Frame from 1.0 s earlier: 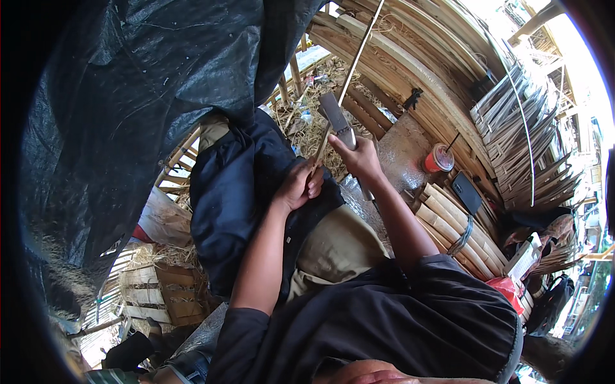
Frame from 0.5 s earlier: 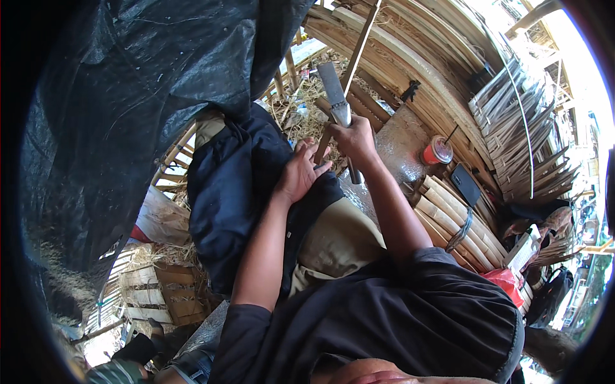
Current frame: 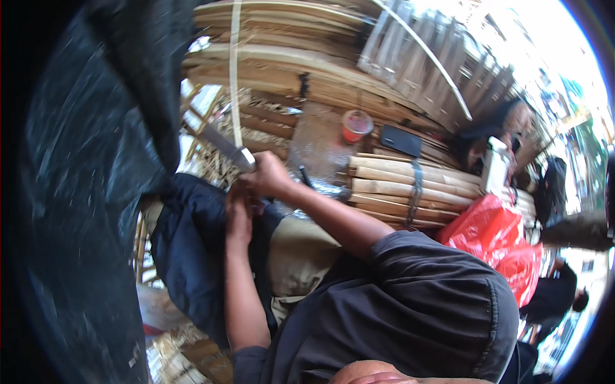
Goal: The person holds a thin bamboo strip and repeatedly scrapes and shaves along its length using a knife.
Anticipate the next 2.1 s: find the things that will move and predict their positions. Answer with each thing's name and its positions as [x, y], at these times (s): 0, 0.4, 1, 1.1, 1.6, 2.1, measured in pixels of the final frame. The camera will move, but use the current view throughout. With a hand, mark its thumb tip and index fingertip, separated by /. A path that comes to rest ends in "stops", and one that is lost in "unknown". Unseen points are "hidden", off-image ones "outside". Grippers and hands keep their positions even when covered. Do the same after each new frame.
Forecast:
thin bamboo strip: [234, 86] [224, 75] [244, 92] [244, 105] [244, 106] [244, 114]
broad-bladed knife: [240, 156] [236, 154] [255, 131] [254, 117] [258, 81] [272, 93]
left hand: [237, 185]/[247, 187] [227, 188]/[238, 185] [234, 207]/[245, 210] [233, 212]/[245, 218] [237, 208]/[251, 219] [237, 212]/[250, 224]
right hand: [242, 179]/[247, 175] [240, 177]/[249, 170] [253, 140]/[259, 150] [254, 129]/[261, 133] [253, 88]/[272, 91] [267, 94]/[287, 100]

